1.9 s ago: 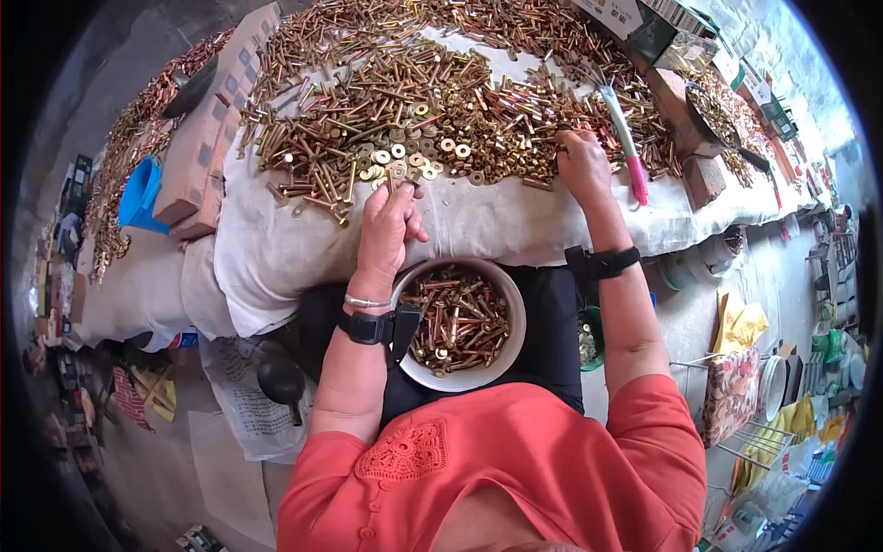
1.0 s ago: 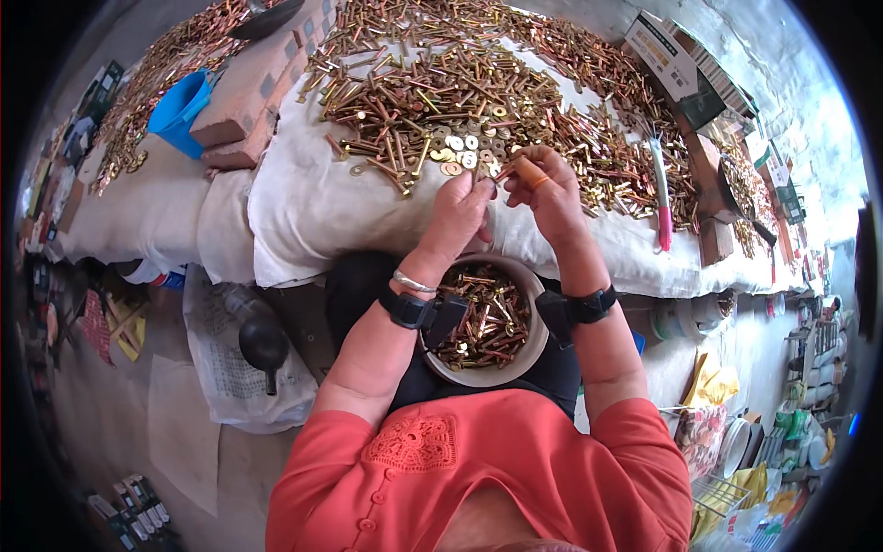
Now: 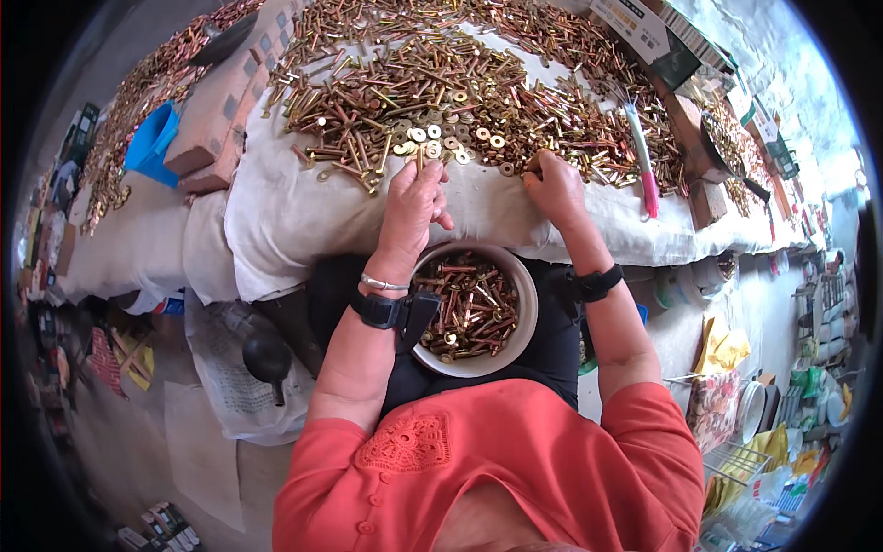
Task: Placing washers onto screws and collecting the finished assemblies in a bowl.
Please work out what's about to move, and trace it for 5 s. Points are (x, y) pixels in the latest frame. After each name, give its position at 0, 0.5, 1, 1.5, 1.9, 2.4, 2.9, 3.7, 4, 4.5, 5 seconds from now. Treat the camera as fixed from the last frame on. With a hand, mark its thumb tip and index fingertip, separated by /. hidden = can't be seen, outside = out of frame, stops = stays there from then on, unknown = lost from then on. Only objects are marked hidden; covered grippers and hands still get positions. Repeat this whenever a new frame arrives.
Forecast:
gold bolt with washer: (444, 161) (453, 166) (465, 176) (468, 181) (467, 175) (450, 167) (441, 163) (465, 171) (432, 162) (463, 175) (466, 177)
gold bolt: (419, 159) (431, 163) (447, 168) (452, 170) (445, 168) (444, 170) (421, 158) (448, 166) (414, 160) (444, 166) (448, 167)
metal sleeve: (447, 157) (457, 162) (470, 173) hidden hidden hidden (445, 160) hidden hidden hidden hidden
left hand: (437, 161)/(444, 176) (449, 164)/(454, 180) (462, 175)/(462, 190) (468, 179)/(466, 195) (464, 174)/(464, 191) (464, 173)/(472, 183) (439, 161)/(444, 180) (465, 170)/(470, 184) (426, 161)/(433, 173) (460, 176)/(461, 190) (462, 179)/(464, 194)
right hand: (529, 174)/(537, 169) (533, 171)/(535, 168) (484, 176)/(478, 162) (478, 169)/(480, 173) (477, 168)/(474, 171) (454, 154)/(435, 153) (472, 175)/(455, 160) (479, 148)/(450, 156) (457, 177)/(454, 140) (471, 161)/(465, 149) (474, 166)/(471, 171)

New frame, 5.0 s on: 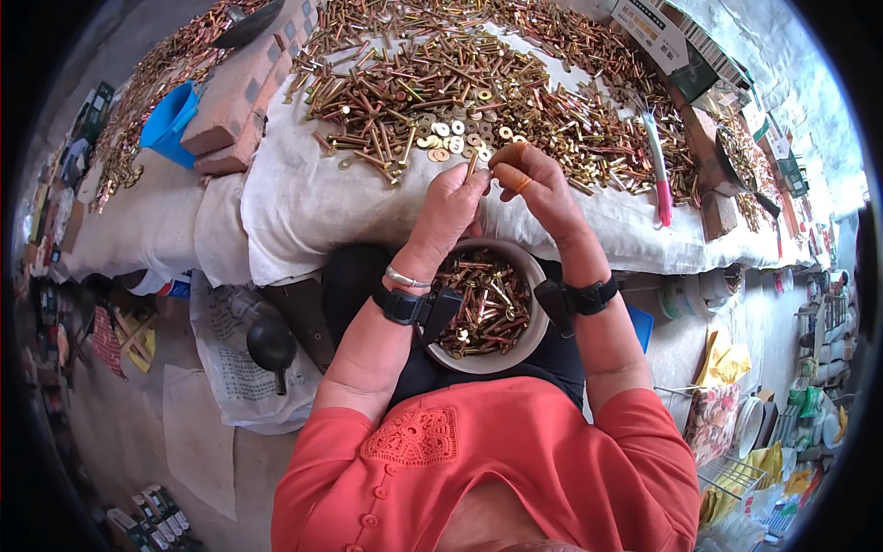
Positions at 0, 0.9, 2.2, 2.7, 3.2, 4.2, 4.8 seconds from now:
gold bolt: (472, 163) (473, 166) (483, 162) (470, 165) (472, 164) (489, 177) (491, 173)
flat gold washer: hidden hidden hidden (477, 155) (474, 160) (484, 183) (487, 177)
left hand: (485, 175)/(486, 191) (488, 171)/(489, 188) (474, 165)/(480, 182) (463, 162)/(467, 179) (463, 161)/(470, 179) (481, 175)/(483, 194) (487, 175)/(486, 193)
right hand: (498, 163)/(494, 168) (511, 171)/(502, 162) (503, 152)/(494, 140) (485, 152)/(479, 151) (486, 154)/(483, 150) (577, 186)/(575, 175) (526, 161)/(521, 153)

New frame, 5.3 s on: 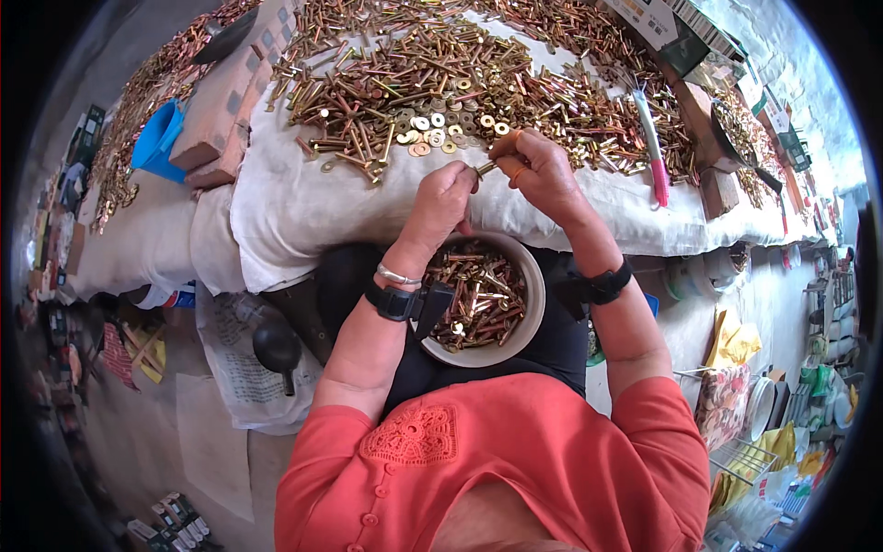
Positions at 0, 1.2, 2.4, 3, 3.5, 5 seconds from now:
gold bolt: (480, 171) (459, 161) (464, 165) stops
metal sleeve: (487, 167) (463, 157) (467, 164) (468, 167) (470, 167) hidden
left hand: (476, 176)/(477, 194) (453, 157)/(461, 177) (458, 162)/(462, 184) (461, 165)/(462, 187) stops
right hand: (500, 158)/(496, 152) (545, 160)/(555, 158) (477, 159)/(471, 153) (481, 169)/(475, 152) (483, 161)/(478, 143) (479, 159)/(476, 161)

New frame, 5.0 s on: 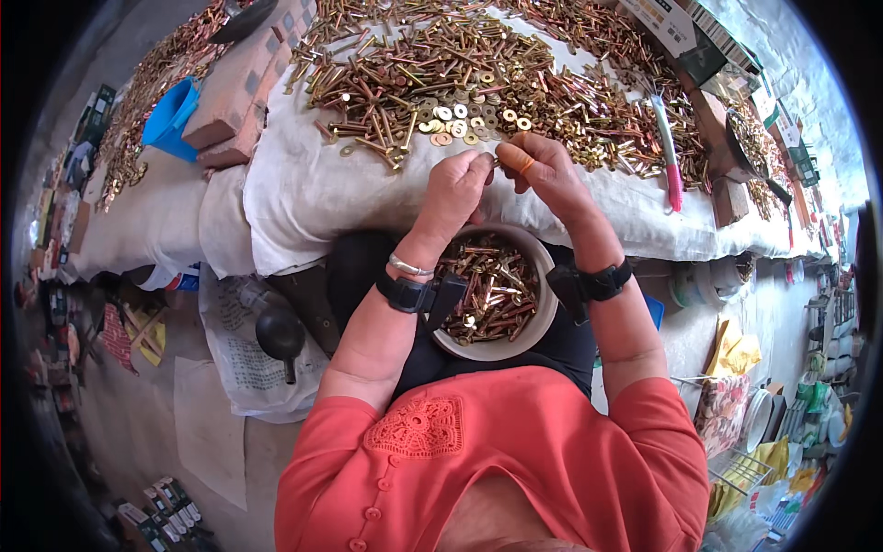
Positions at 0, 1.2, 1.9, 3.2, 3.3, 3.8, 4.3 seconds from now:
gold bolt: (493, 160) (494, 161) (469, 146) hidden hidden hidden hidden
long gold bolt: (410, 130) (410, 130) (410, 130) hidden hidden (419, 112) (446, 132)
left hand: (490, 157)/(489, 183) (488, 157)/(490, 182) (457, 139)/(467, 157) (426, 137)/(424, 139) (413, 134)/(409, 132) (423, 126)/(433, 131) (452, 134)/(460, 149)
right hand: (504, 152)/(500, 154) (507, 148)/(502, 158) (485, 148)/(486, 120) (525, 150)/(516, 139) (521, 149)/(512, 139) (514, 151)/(506, 143) (491, 135)/(498, 125)

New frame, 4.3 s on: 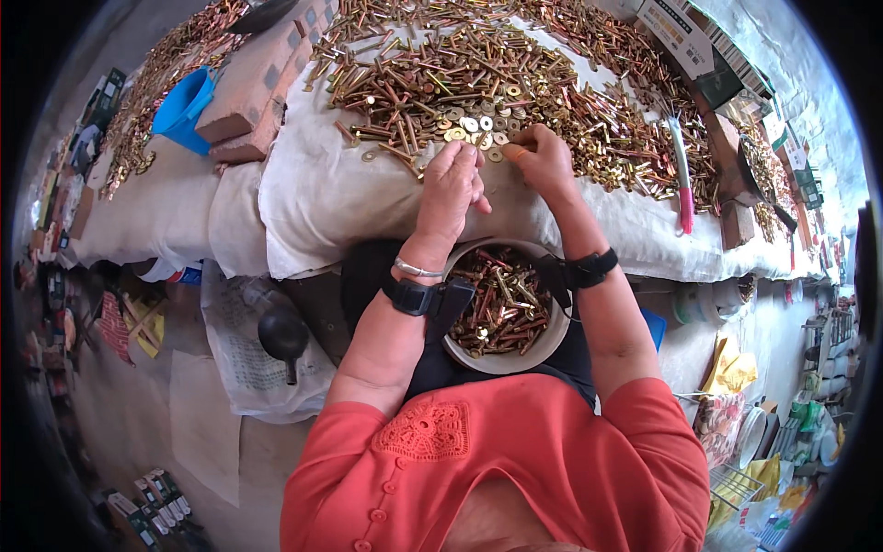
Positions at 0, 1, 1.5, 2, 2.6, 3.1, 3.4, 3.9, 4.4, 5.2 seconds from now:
long gold bolt: (469, 144) (474, 149) (497, 165) (495, 163) (495, 163) (503, 162) (503, 164) (497, 169) (488, 156) (511, 176)
metal sleeve: hidden hidden hidden (608, 148) (609, 147) (526, 141) (522, 148) (503, 166) (491, 154) (513, 173)
flat gold washer: hidden (514, 151) (501, 159) (492, 165) (491, 166) (501, 165) (501, 169) (495, 171) hidden hidden
left hand: (475, 146)/(481, 161) (477, 149)/(484, 165) (493, 163)/(493, 178) (486, 160)/(489, 178) (489, 164)/(492, 179) (497, 164)/(503, 178) (498, 168)/(502, 184) (486, 159)/(496, 175) (479, 152)/(491, 172) (504, 170)/(504, 193)
right hand: (510, 147)/(516, 138) (520, 153)/(516, 147) (514, 153)/(508, 157) (618, 153)/(616, 149) (607, 156)/(608, 147) (534, 139)/(527, 120) (528, 144)/(526, 130) (519, 156)/(518, 164) (546, 163)/(543, 159) (522, 164)/(519, 162)

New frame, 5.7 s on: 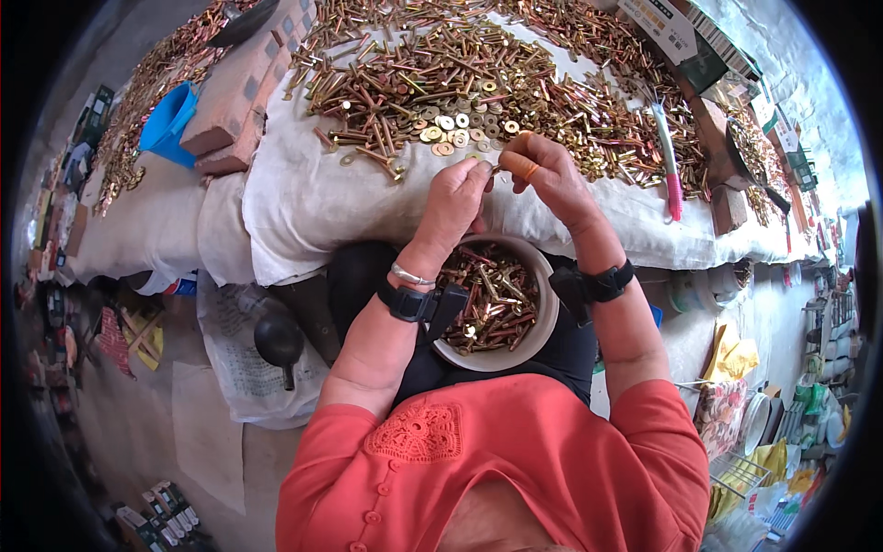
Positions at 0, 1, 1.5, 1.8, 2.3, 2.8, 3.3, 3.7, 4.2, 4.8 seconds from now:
long gold bolt: (494, 171) (494, 168) (483, 160) (477, 155) (502, 189) hidden hidden hidden hidden hidden
gold bolt: hidden hidden hidden hidden hidden hidden (408, 135) (447, 135) (484, 158) (485, 157)
metal sleeve: (497, 170) (498, 165) (486, 157) (479, 153) hidden hidden hidden hidden hidden hidden
flat gold washer: hidden hidden hidden hidden (474, 160) (474, 160) (474, 160) (481, 156) (490, 150) (478, 165)
left hand: (487, 166)/(490, 189) (487, 165)/(491, 186) (443, 147)/(454, 167) (467, 151)/(475, 174) (490, 176)/(489, 200) (404, 159)/(377, 155) (406, 151)/(409, 130) (448, 141)/(460, 152) (478, 162)/(481, 179) (477, 158)/(480, 176)
right hand: (505, 157)/(502, 159) (505, 150)/(496, 164) (462, 168)/(457, 113) (492, 158)/(479, 132) (504, 158)/(499, 172) (521, 154)/(508, 160) (507, 160)/(500, 158) (481, 161)/(486, 153) (499, 148)/(494, 138) (574, 120)/(572, 109)

